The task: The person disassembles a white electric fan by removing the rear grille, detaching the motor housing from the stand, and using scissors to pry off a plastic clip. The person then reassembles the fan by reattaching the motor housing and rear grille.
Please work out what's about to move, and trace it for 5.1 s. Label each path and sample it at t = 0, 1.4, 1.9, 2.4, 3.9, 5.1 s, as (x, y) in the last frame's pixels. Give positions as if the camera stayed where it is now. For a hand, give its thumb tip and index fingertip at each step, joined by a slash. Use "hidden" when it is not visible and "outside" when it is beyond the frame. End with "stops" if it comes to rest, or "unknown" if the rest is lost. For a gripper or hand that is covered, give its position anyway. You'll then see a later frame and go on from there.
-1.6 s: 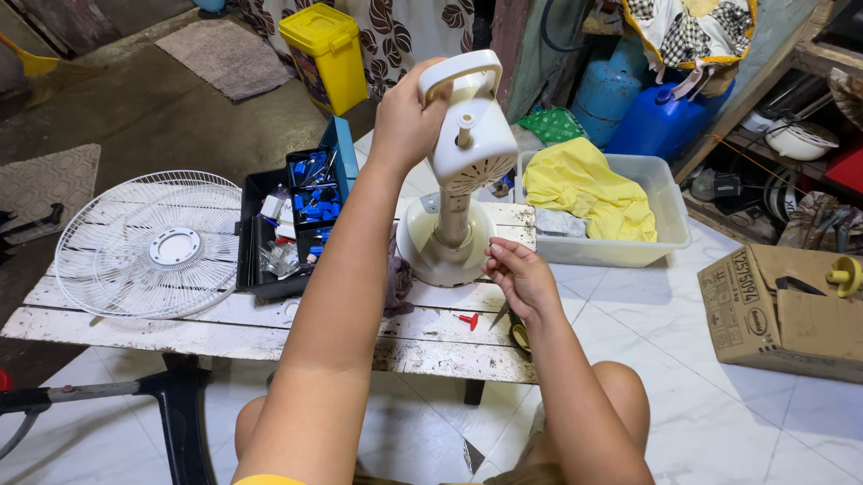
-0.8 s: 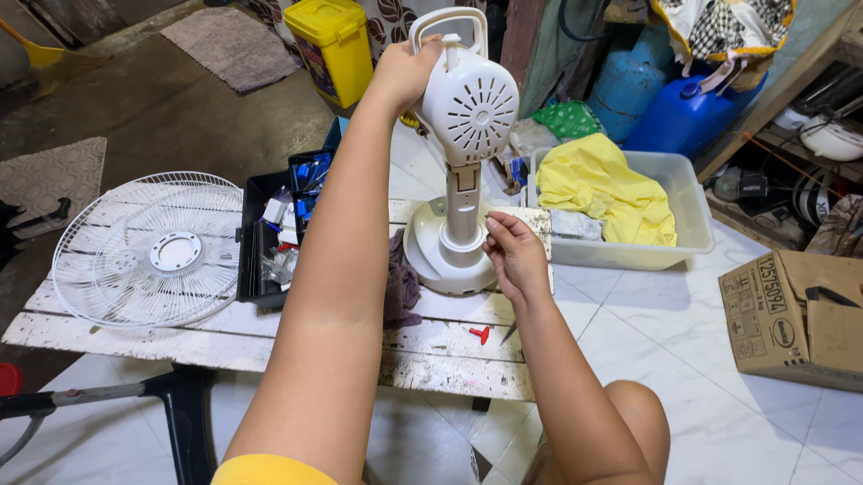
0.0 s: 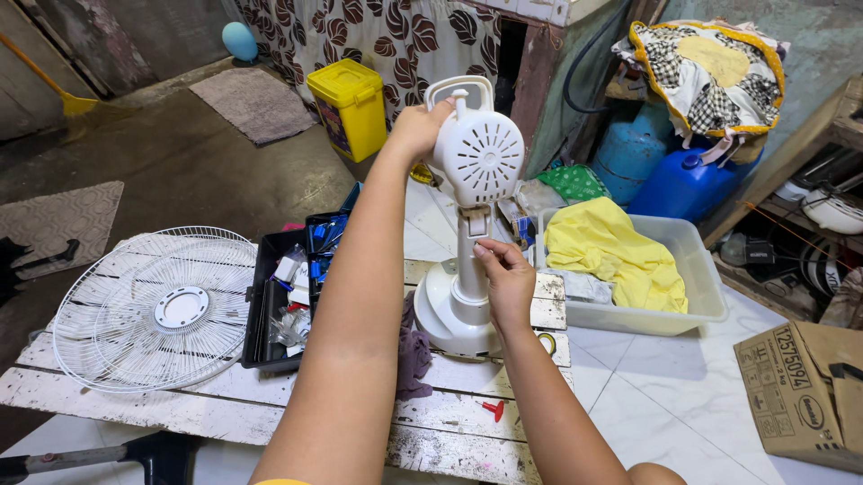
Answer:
small screw: (476, 244) (479, 248) (495, 267) (489, 260) (475, 253) (481, 254)
right hand: (477, 250)/(479, 243) (483, 250)/(483, 255) (509, 270)/(502, 270) (506, 268)/(502, 263) (480, 256)/(481, 249) (473, 258)/(487, 254)

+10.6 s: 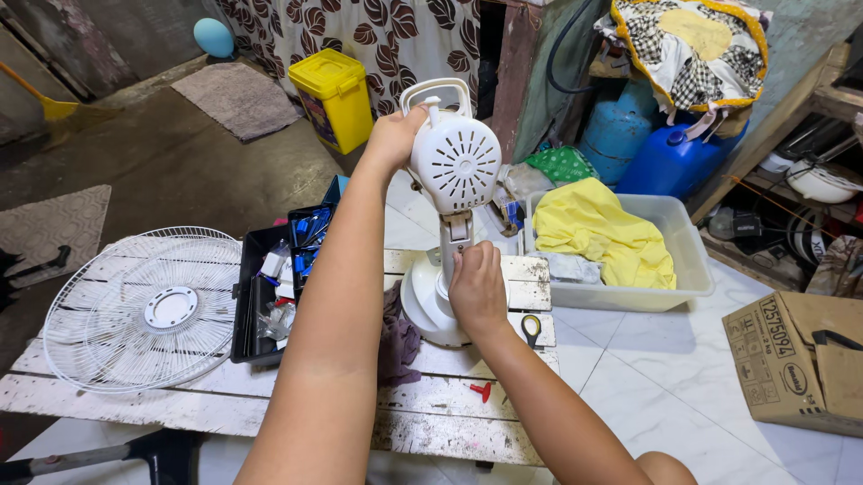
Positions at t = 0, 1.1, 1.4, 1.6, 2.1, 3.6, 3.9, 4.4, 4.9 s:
white electric fan body: (456, 216) (461, 224) (460, 226) (459, 224) (463, 218) (466, 223) (468, 223) (474, 228) (472, 231)
black and yellow scissors: (531, 334) (555, 371) (570, 361) (531, 380) (514, 324) (505, 337) (516, 323) (514, 339) (510, 308)
small screw: (458, 249) (467, 274) stops
left hand: (425, 105)/(429, 120) (425, 108)/(431, 118) (429, 109)/(431, 123) (426, 110)/(428, 119) (429, 107)/(427, 123) (433, 113)/(432, 109) (434, 115)/(432, 109) (442, 117)/(439, 126) (441, 122)/(440, 119)
right hand: (454, 256)/(466, 254) (544, 380)/(544, 368) (576, 337)/(569, 346) (530, 355)/(528, 336) (517, 344)/(523, 320) (512, 348)/(513, 322) (525, 336)/(525, 307) (523, 329)/(506, 325) (522, 332)/(530, 319)

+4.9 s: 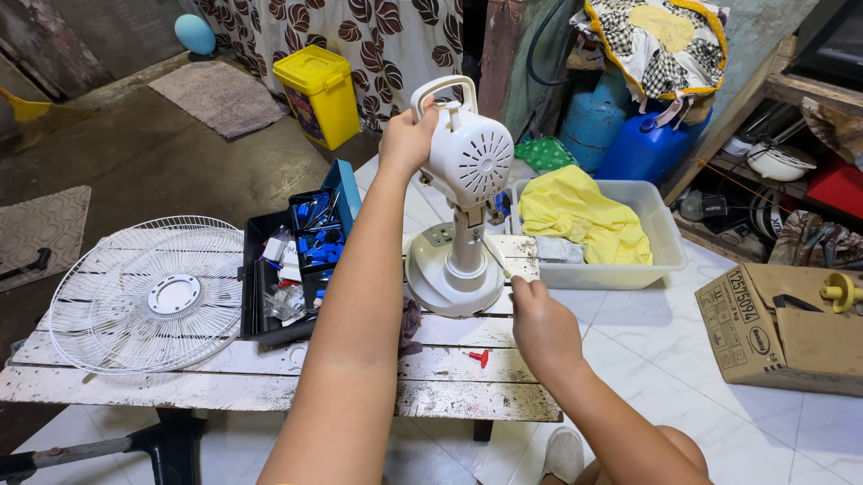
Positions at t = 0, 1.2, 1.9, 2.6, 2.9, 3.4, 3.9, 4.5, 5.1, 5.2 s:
black and yellow scissors: (506, 269) (498, 299) (497, 296) (490, 301) (505, 293) (507, 291) (524, 307) (516, 328) (511, 347) (511, 347)
thin metal screwdriver bit: (440, 373) hidden hidden hidden hidden hidden hidden (440, 360) (472, 286) (487, 257)
left hand: (435, 108)/(432, 107) (479, 270)/(498, 277) (487, 264)/(497, 262) (489, 274)/(495, 271) (495, 285)/(503, 293) (496, 285)/(501, 288) (461, 315)/(461, 311) (443, 353)/(440, 352) (466, 276)/(465, 269) (468, 254)/(448, 224)
right hand: (515, 298)/(521, 285) (504, 288)/(492, 297) (519, 308)/(503, 308) (487, 337)/(510, 320) (531, 296)/(501, 309) (513, 315)/(520, 297) (554, 318)/(533, 324) (501, 354)/(517, 332) (484, 289)/(487, 285) (494, 260)/(496, 266)

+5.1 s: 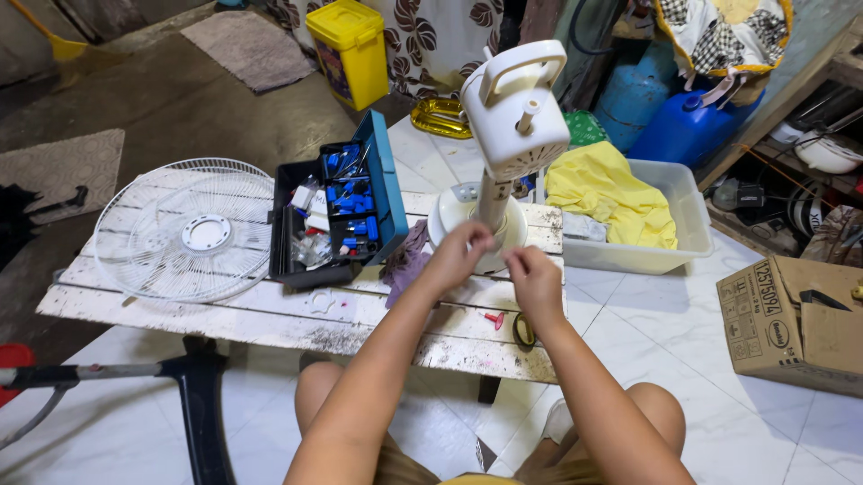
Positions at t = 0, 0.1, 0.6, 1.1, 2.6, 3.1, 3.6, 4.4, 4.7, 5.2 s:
thin metal screwdriver bit: (499, 247) (515, 221) (509, 201) (509, 206) (511, 202) (514, 206) (511, 207) (507, 210) stops
left hand: (489, 242)/(489, 236) (493, 222)/(475, 190) (504, 211)/(478, 166) (497, 210)/(479, 170) (508, 222)/(487, 182) (508, 215)/(489, 181) (508, 220)/(487, 182) (508, 217)/(484, 174) (509, 217)/(486, 177) (505, 216)/(488, 181)
right hand: (507, 256)/(510, 252) (519, 229)/(520, 236) (514, 207)/(516, 211) (514, 208)/(501, 207) (507, 217)/(523, 196) (525, 210)/(507, 220) (525, 208)/(518, 217) (513, 219)/(515, 221) (513, 217)/(513, 215) (516, 212)/(505, 214)

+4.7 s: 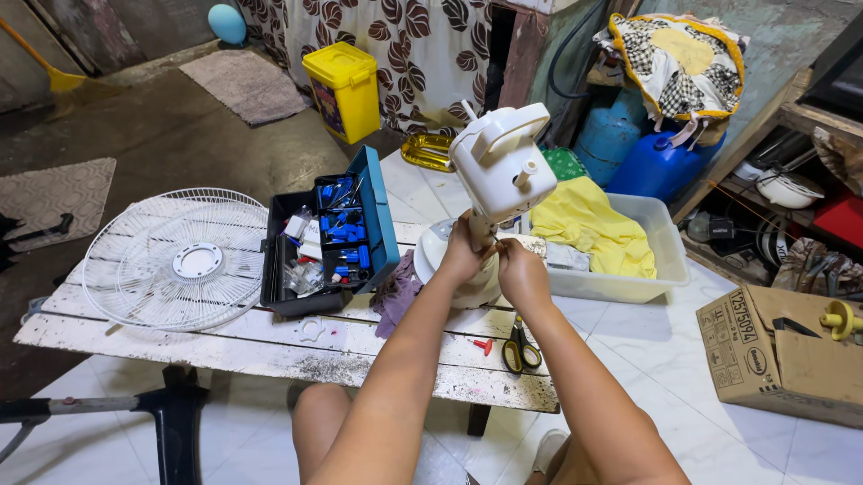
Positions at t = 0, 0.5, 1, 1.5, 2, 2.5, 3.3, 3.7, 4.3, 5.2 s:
thin metal screwdriver bit: (495, 240) (494, 242) (491, 241) (492, 238) (490, 245) (493, 241) (490, 250) stops
left hand: (497, 246)/(474, 208) (493, 245)/(477, 211) (484, 253)/(485, 260) (486, 242)/(495, 241) (483, 242)/(492, 245) (487, 241)/(485, 246) (487, 251)/(498, 251) stops
right hand: (501, 247)/(501, 245) (503, 241)/(493, 243) (500, 235)/(507, 246) (500, 234)/(500, 238) (500, 244)/(493, 255) (505, 240)/(505, 246) (502, 249)/(491, 259) (500, 263)/(501, 266) (505, 257)/(506, 256) (505, 251)/(493, 263)

